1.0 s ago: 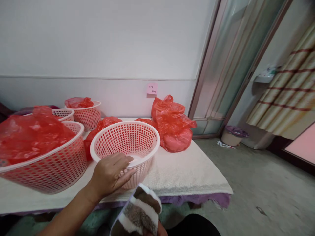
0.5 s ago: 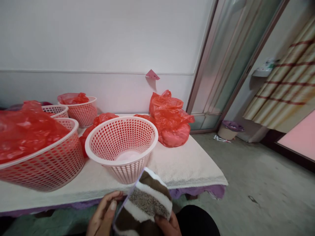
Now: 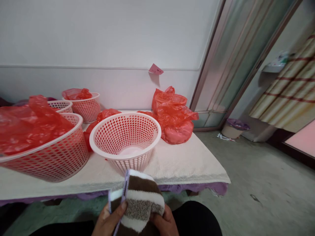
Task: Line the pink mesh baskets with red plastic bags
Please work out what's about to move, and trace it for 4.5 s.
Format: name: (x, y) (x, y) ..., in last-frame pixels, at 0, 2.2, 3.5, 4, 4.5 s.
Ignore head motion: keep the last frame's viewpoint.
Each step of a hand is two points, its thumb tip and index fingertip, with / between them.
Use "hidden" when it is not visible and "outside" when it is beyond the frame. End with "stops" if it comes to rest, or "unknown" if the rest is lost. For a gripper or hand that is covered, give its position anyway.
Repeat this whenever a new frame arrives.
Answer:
brown and white striped towel: (138, 205) (154, 189) (177, 163) stops
red plastic bag: (176, 123) (176, 123) (175, 124) (173, 127) (183, 125)
left hand: (125, 197)/(129, 192) (129, 185)/(129, 182) (117, 168)/(119, 170) stops
right hand: (149, 211)/(145, 201) (166, 195)/(160, 183) (173, 123)/(178, 120) (177, 126)/(178, 125) (187, 116)/(184, 118)

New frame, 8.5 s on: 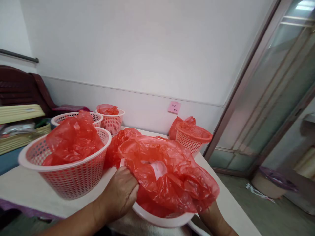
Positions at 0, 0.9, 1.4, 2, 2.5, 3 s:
pale pink mesh basket: (160, 211) (156, 191) (164, 179) (170, 166) (175, 125) (165, 121)
red plastic bag: (167, 176) (163, 162) (172, 153) (179, 143) (178, 104) (162, 103)
left hand: (137, 182)/(140, 187) (134, 180)/(137, 173) (154, 172)/(152, 163) (162, 159)/(158, 158) (166, 123)/(160, 123) (158, 119)/(152, 119)
right hand: (188, 187)/(185, 178) (193, 176)/(187, 174) (168, 184)/(168, 181) (169, 192)/(166, 187) (174, 197)/(168, 189) (172, 198)/(167, 189)

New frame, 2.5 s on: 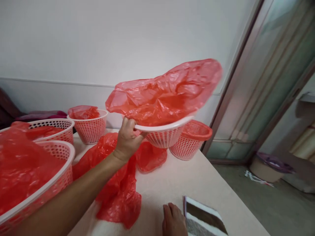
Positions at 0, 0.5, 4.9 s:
pale pink mesh basket: (161, 131) (151, 124) (125, 130)
red plastic bag: (162, 97) (142, 98) (124, 116)
left hand: (148, 129)/(139, 130) (138, 122)/(129, 123) (125, 125)/(123, 123)

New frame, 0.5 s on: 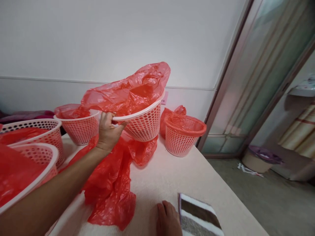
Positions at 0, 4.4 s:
pale pink mesh basket: (140, 121) (118, 128)
red plastic bag: (129, 93) (116, 114)
left hand: (128, 119)/(117, 121) (118, 123)/(116, 121)

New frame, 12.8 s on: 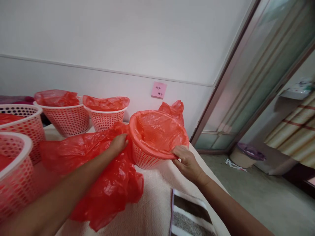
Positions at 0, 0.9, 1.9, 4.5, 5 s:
pink mesh basket with fitted red liner: (157, 139) (156, 140) (136, 159) (137, 162) (137, 162)
crumpled red plastic bag: hidden (84, 136) (71, 167) stops
right hand: (171, 154)/(175, 161) (169, 162)/(168, 165) (148, 181)/(148, 190) outside outside

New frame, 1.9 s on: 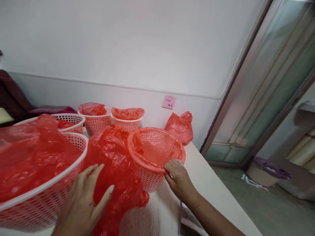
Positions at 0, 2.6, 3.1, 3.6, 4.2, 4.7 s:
right hand: (166, 171)/(167, 176) outside outside outside outside outside

